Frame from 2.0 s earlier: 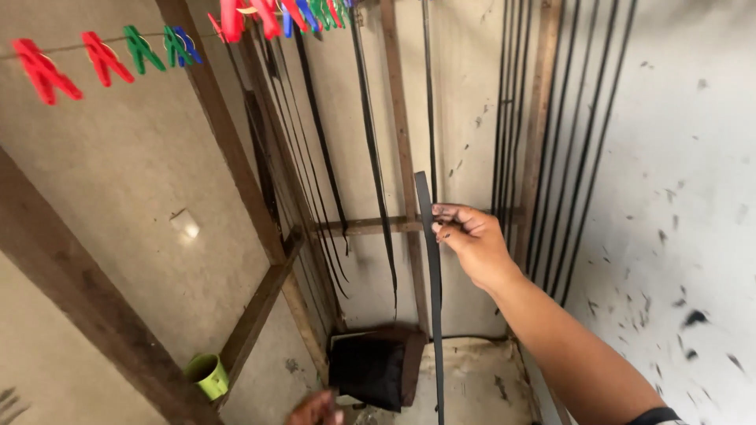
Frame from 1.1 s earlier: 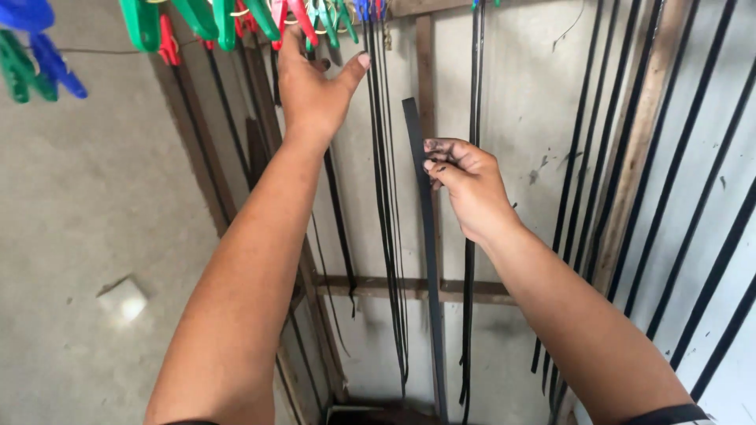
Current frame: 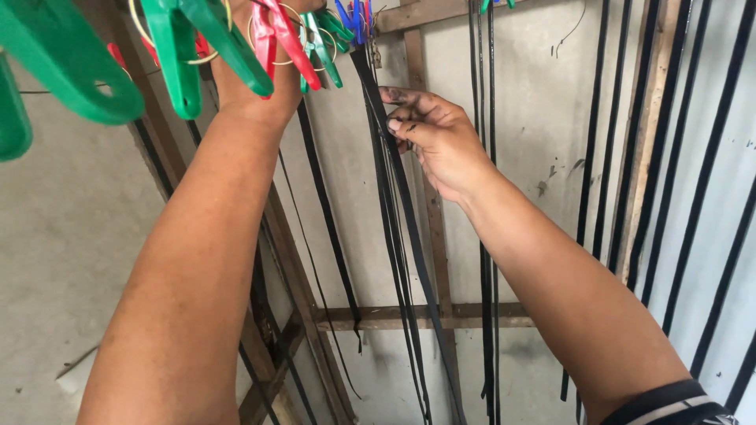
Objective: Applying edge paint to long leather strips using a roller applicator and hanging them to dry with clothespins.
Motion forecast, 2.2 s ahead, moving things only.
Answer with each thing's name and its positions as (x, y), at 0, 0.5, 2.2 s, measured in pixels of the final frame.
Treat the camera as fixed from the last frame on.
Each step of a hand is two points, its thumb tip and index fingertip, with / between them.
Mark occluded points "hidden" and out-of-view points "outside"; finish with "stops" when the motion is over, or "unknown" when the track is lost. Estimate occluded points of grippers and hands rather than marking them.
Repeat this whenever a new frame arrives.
long black leather strip: (413, 236) (416, 232) (384, 250)
green plastic clothespin: (335, 28) (334, 32) (321, 20)
left hand: outside/(305, 4) (306, 18)/(306, 17) (277, 69)/(286, 52)
right hand: (391, 127)/(386, 96) (385, 111)/(377, 85) (429, 321)/(407, 337)

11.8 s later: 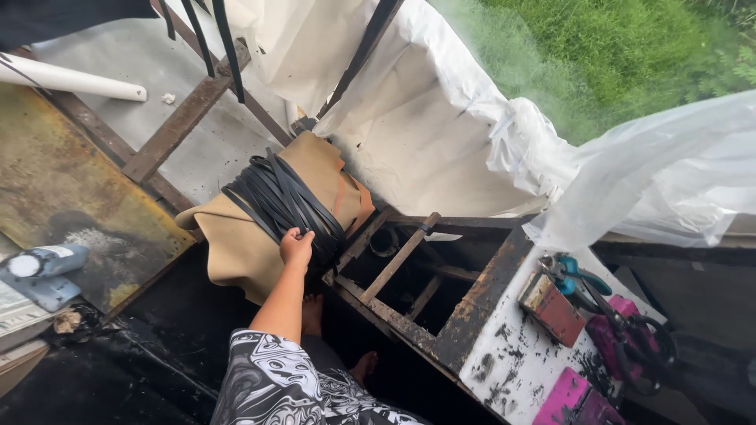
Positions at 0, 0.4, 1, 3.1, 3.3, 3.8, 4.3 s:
long black leather strip: (289, 218) (301, 249) (366, 342) outside outside outside outside
left hand: (313, 234)/(303, 231) (311, 264)/(313, 256) (383, 366)/(388, 356) (260, 287)/(264, 278) (292, 329)/(294, 314) outside outside

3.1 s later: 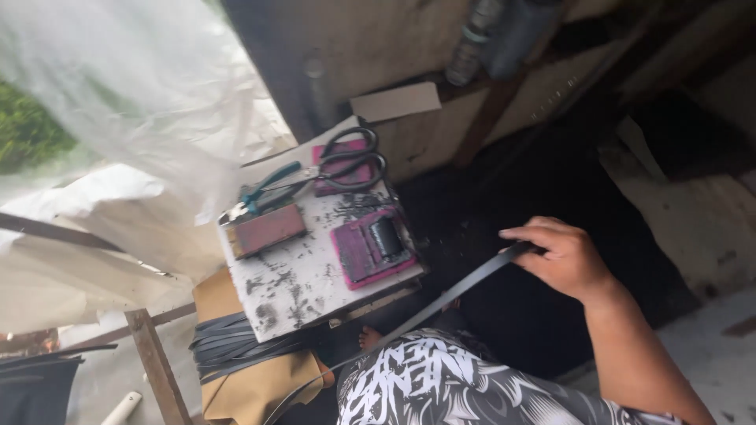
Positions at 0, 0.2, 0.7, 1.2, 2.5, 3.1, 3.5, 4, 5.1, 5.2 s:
long black leather strip: (455, 292) (431, 318) (429, 303) (439, 298) (300, 275) (301, 271) (322, 266) (374, 246) (445, 218) (452, 226)
left hand: (237, 413)/(239, 403) (290, 401)/(288, 390) (410, 339)/(416, 326) (416, 327)/(417, 315) (219, 315)/(216, 310) (221, 304)/(220, 302) (251, 295)/(250, 292) (298, 276)/(301, 272) (378, 243)/(377, 242) (380, 245)/(381, 243)
right hand: (508, 257)/(503, 233) (463, 300)/(461, 287) (450, 314)/(433, 266) (470, 286)/(463, 280) (382, 236)/(372, 241) (377, 238)/(372, 244) (399, 230)/(392, 236) (450, 213)/(443, 219) (517, 182)/(502, 165) (512, 177)/(493, 170)

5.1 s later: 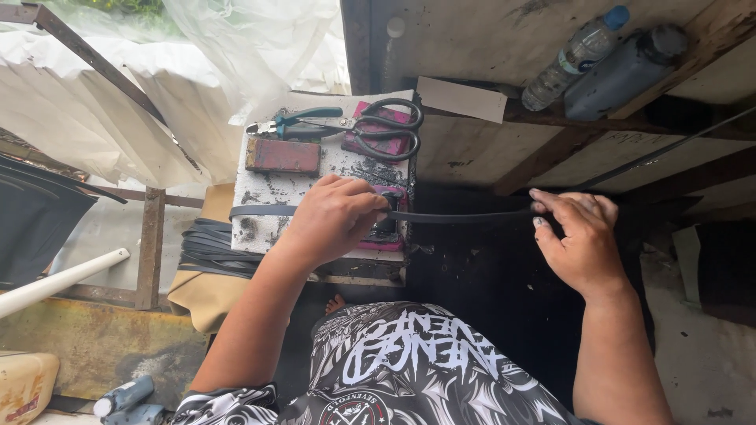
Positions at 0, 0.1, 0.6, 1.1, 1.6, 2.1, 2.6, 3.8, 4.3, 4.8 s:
long black leather strip: (455, 218) (456, 226) (389, 216) (340, 211) (395, 216) (424, 220) (385, 215) (419, 221) (439, 227) (415, 225)
left hand: (382, 210)/(381, 209) (383, 211)/(384, 210) (370, 215)/(378, 207) (297, 208)/(300, 204) (348, 214)/(348, 213) (382, 215)/(382, 212) (348, 217)/(352, 202) (355, 215)/(357, 217) (379, 216)/(382, 213) (389, 219)/(393, 212)
right hand: (541, 220)/(534, 196) (537, 211)/(523, 195) (421, 216)/(406, 213) (394, 215)/(378, 215) (449, 218)/(430, 219) (477, 221)/(465, 221) (430, 216)/(417, 216) (487, 225)/(471, 228) (507, 229)/(492, 225) (448, 227)/(430, 219)

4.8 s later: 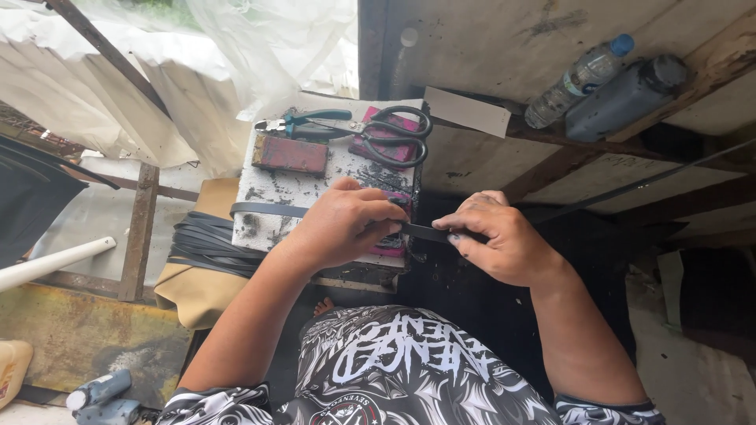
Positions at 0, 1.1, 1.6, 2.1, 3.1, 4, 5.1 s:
long black leather strip: (423, 233) (388, 222) (432, 231) (437, 232) (337, 213) (426, 227) (414, 220)
left hand: (398, 225)/(402, 218) (335, 211)/(336, 214) (378, 223)/(379, 222) (389, 220)/(392, 215) (282, 205)/(286, 203) (366, 217)/(369, 218) (384, 212)/(390, 204)
right hand: (455, 236)/(438, 227) (454, 230)/(436, 228) (498, 241)/(481, 240) (500, 231)/(480, 225) (409, 222)/(390, 218) (495, 236)/(481, 237) (450, 222)/(434, 217)

